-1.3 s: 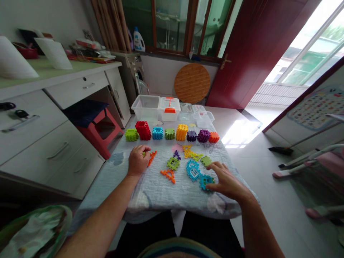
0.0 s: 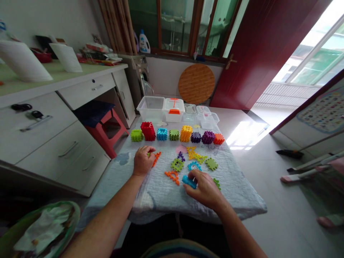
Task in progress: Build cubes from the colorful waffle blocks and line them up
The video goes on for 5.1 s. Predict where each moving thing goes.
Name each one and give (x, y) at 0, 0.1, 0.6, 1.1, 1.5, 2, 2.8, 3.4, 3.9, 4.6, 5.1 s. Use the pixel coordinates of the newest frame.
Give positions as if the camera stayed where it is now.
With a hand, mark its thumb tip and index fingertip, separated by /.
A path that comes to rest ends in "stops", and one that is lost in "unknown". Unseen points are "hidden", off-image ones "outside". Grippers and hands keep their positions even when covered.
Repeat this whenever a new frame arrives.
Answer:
blue square waffle piece: (190, 181) (188, 180) (190, 174) (191, 175) (191, 177) (190, 176) (194, 175) (185, 184) stops
blue waffle piece with white window: (189, 183) (187, 183) (190, 177) (190, 177) (191, 178) (190, 177) (194, 178) (185, 186) stops
blue waffle piece with white window: (195, 167) (195, 167) (195, 167) (195, 167) (195, 167) (195, 167) (195, 167) (194, 168) (194, 170) (195, 170) (186, 183)
right hand: (188, 186)/(190, 183) (187, 184)/(189, 186) (191, 174)/(191, 169) (191, 178)/(193, 167) (188, 185)/(190, 171) (187, 182)/(189, 172) (196, 183)/(190, 171) (201, 171)/(191, 168) (198, 165)/(192, 162) (195, 176)/(194, 167) (188, 194)/(182, 178)

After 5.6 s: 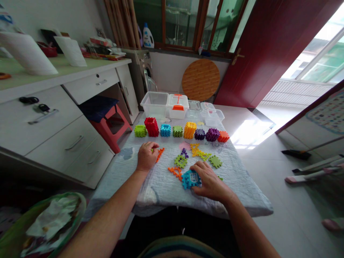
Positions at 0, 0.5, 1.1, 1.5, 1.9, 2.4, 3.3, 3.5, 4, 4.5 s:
blue square waffle piece: (188, 181) (189, 182) (189, 175) (174, 132) (166, 125) stops
blue waffle piece with white window: (188, 183) (189, 183) (189, 177) (174, 133) (166, 127) (166, 126) hidden hidden hidden hidden
blue waffle piece with white window: (194, 178) (189, 179) (190, 174) (174, 130) (165, 124) stops
green perforated waffle piece: (181, 161) (181, 161) (181, 161) (181, 161) (181, 161) (181, 161) (192, 161) (192, 165) stops
green square frame waffle piece: (220, 180) (220, 180) (220, 180) (220, 180) (220, 180) (220, 180) (220, 180) (220, 180) (217, 179) (207, 177)
right hand: (195, 187)/(189, 174) (190, 190)/(185, 175) (191, 182)/(188, 171) (172, 138)/(173, 129) (165, 129)/(168, 123) (168, 129)/(168, 122) (191, 167)/(192, 158) (202, 169)/(202, 163) (215, 181)/(210, 176) (216, 166)/(214, 160)

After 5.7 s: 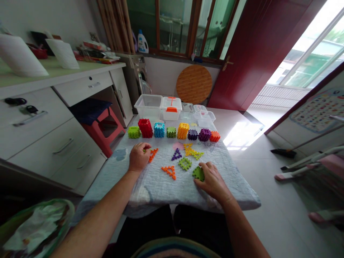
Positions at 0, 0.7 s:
green square frame waffle piece: (198, 176) (184, 163)
solid green waffle piece: (199, 173) (184, 161)
right hand: (197, 179)/(197, 167) (182, 167)/(185, 158)

